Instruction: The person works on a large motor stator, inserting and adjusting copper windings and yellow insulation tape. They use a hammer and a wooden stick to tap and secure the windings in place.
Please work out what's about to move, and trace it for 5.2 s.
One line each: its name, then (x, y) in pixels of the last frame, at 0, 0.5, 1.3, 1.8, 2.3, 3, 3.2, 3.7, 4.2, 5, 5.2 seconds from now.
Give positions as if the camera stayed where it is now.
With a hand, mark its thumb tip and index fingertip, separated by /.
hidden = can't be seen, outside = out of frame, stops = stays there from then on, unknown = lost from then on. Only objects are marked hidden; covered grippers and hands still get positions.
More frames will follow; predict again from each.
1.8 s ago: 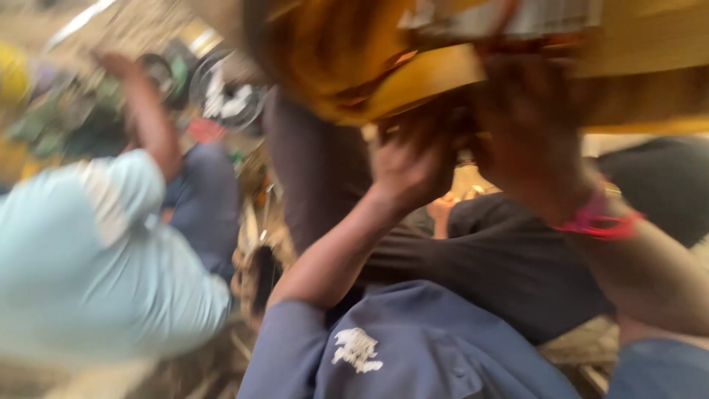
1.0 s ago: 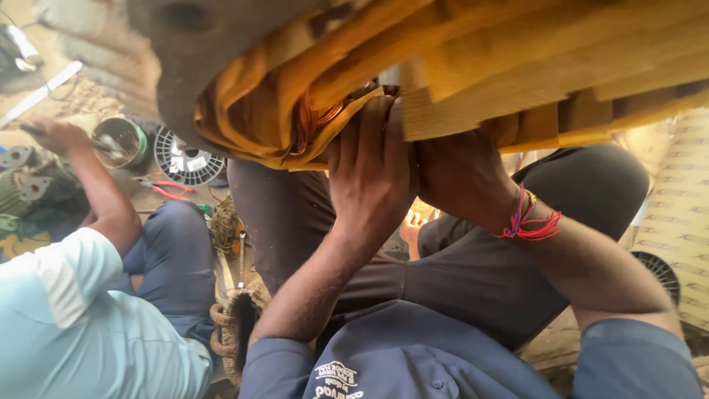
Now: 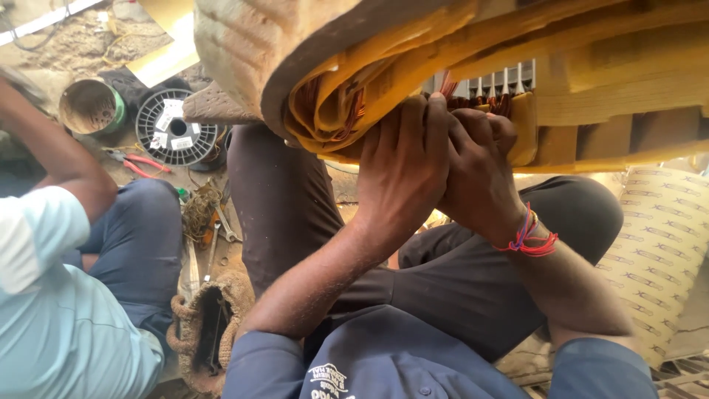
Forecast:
left hand: (436, 130)/(432, 93) (400, 123)/(402, 116) (366, 96)/(362, 81) (346, 79)/(352, 71) (353, 75)/(351, 58) (368, 85)/(357, 61) (379, 99)/(348, 51) (363, 137)/(389, 101) (349, 120)/(344, 88) (394, 130)/(389, 124) (393, 132)/(383, 119)
right hand: (416, 159)/(420, 122) (409, 165)/(415, 141) (383, 166)/(398, 129) (379, 162)/(393, 123) (365, 29)/(369, 7) (362, 48)/outside (311, 66)/(315, 40) (376, 46)/(358, 31) (397, 76)/(419, 20) (414, 122)/(417, 99) (418, 130)/(415, 115)

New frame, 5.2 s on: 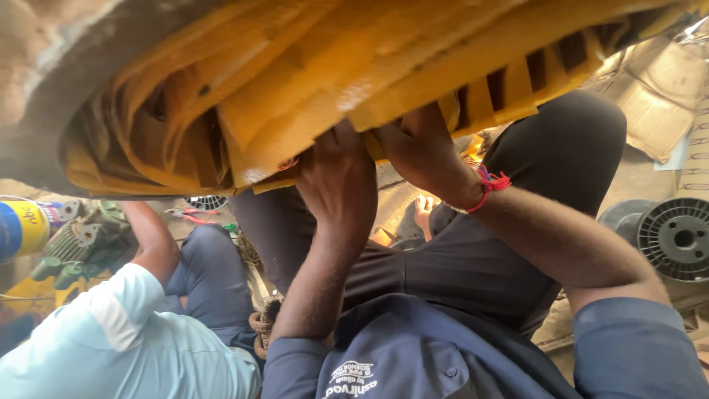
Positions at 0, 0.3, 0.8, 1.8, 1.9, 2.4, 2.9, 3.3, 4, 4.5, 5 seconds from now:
left hand: (352, 127)/(337, 119) (365, 153)/(361, 143) (388, 182)/(388, 177) (330, 190)/(320, 174) (299, 186)/(249, 195) (320, 153)/(262, 144) (315, 172)/(257, 180) (368, 145)/(356, 118) (381, 121)/(370, 113) (388, 113)/(366, 98) (385, 125)/(358, 101)
right hand: (375, 116)/(368, 103) (395, 128)/(394, 117) (421, 154)/(415, 142) (362, 154)/(356, 127) (360, 152)/(359, 125) (362, 147)/(359, 122) (356, 148)/(349, 131) (377, 141)/(363, 118) (389, 120)/(391, 109) (397, 128)/(398, 113) (413, 138)/(410, 124)

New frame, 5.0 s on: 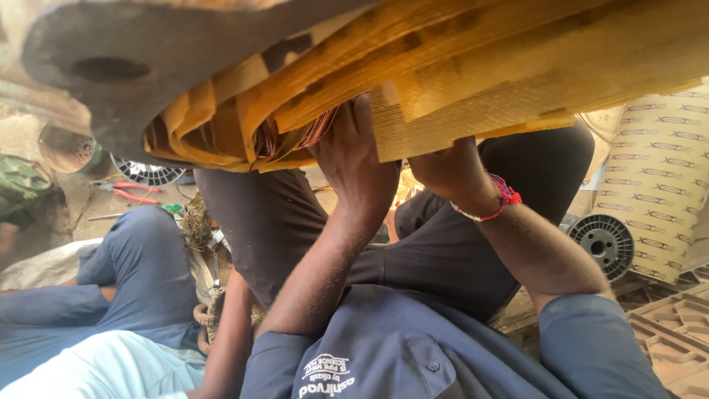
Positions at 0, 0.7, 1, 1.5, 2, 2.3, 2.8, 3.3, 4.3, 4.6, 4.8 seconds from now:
left hand: (385, 116)/(364, 87) (381, 118)/(369, 89) (391, 111)/(368, 90) (395, 121)/(384, 112) (390, 123)/(378, 106) (394, 129)/(381, 111) (390, 125)/(375, 96) (394, 103)/(378, 81) (393, 106)/(382, 87) (394, 98)/(381, 96) (396, 112)/(373, 90)
right hand: (407, 134)/(407, 119) (399, 129)/(393, 99) (403, 125)/(403, 97) (407, 121)/(410, 89) (410, 127)/(411, 97) (409, 133)/(397, 120) (409, 130)/(405, 94) (409, 121)/(410, 90) (411, 121)/(404, 84) (405, 119)/(396, 89) (405, 118)/(400, 85)

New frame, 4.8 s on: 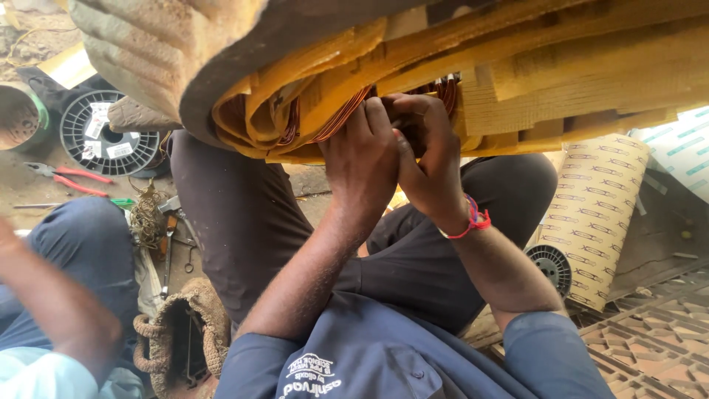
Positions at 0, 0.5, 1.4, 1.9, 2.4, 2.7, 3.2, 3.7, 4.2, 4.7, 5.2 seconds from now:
left hand: (387, 127)/(369, 103) (378, 124)/(369, 107) (379, 132)/(369, 101) (383, 132)/(369, 103) (378, 135)/(366, 103) (375, 130)/(366, 107) (364, 127)/(363, 105) (362, 131)/(352, 106) (362, 134)/(354, 112) (358, 131)/(354, 112) (356, 135)/(354, 112)
right hand: (397, 132)/(398, 101) (396, 138)/(393, 109) (390, 145)/(391, 114) (392, 137)/(400, 109) (391, 137)/(393, 108) (383, 137)/(381, 112) (371, 142)/(377, 110) (376, 153)/(372, 124) (376, 154)/(371, 133) (376, 155)/(373, 136) (372, 156)/(372, 143)

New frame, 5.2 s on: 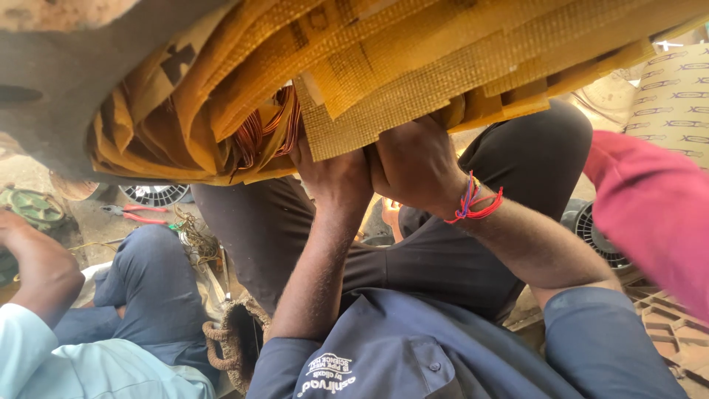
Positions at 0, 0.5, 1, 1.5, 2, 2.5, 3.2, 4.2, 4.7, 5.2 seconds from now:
hammer with grey handle: hidden hidden hidden hidden hidden hidden hidden hidden (473, 266) (466, 250)
left hand: (355, 127)/(347, 105) (351, 123)/(347, 123) (343, 127)/(343, 128) (347, 141)/(345, 139) (348, 138)/(338, 111) (312, 168)/(296, 142) (316, 162)/(301, 138) (301, 157)/(285, 135) unknown
right hand: (371, 147)/(368, 134) (366, 139)/(353, 110) (362, 140)/(352, 119) (359, 148)/(352, 127) (352, 151)/(344, 101) (342, 151)/(341, 107) (343, 145)/(346, 117) (529, 192)/(503, 201) (473, 231)/(501, 240) (444, 243)/(452, 249)

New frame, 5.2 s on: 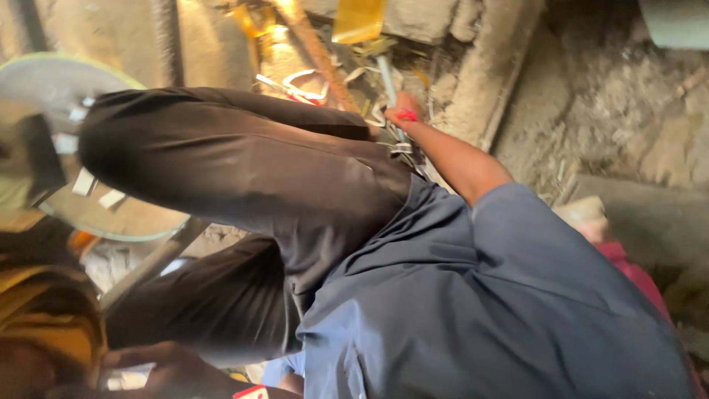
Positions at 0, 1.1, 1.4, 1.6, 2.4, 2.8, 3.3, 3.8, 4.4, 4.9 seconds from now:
hammer with grey handle: (388, 82) (315, 69) (424, 16) (473, 156) (199, 222) (207, 189) (92, 281) (61, 172) outside (128, 52)
wooden stick: (317, 58) (307, 24) (378, 22) (318, 95) (222, 213) (217, 221) (221, 237) (216, 224) (214, 218) (215, 204)
left hand: (115, 350)/(74, 371) (143, 308)/(100, 323) (143, 294)/(100, 309) (135, 290)/(93, 302) (232, 231)/(221, 180) (202, 234)/(223, 188) (198, 259)/(228, 206) (196, 245)/(224, 195) (177, 240)/(215, 187) (195, 228)/(230, 176)
right hand: (368, 98)/(382, 91) (307, 78)/(315, 61) (387, 82)/(385, 60) (383, 166)/(360, 135) (279, 228)/(237, 201) (284, 189)/(255, 159) (219, 244)/(142, 197) (232, 151)/(134, 107) (212, 363)/outside (275, 114)/outside

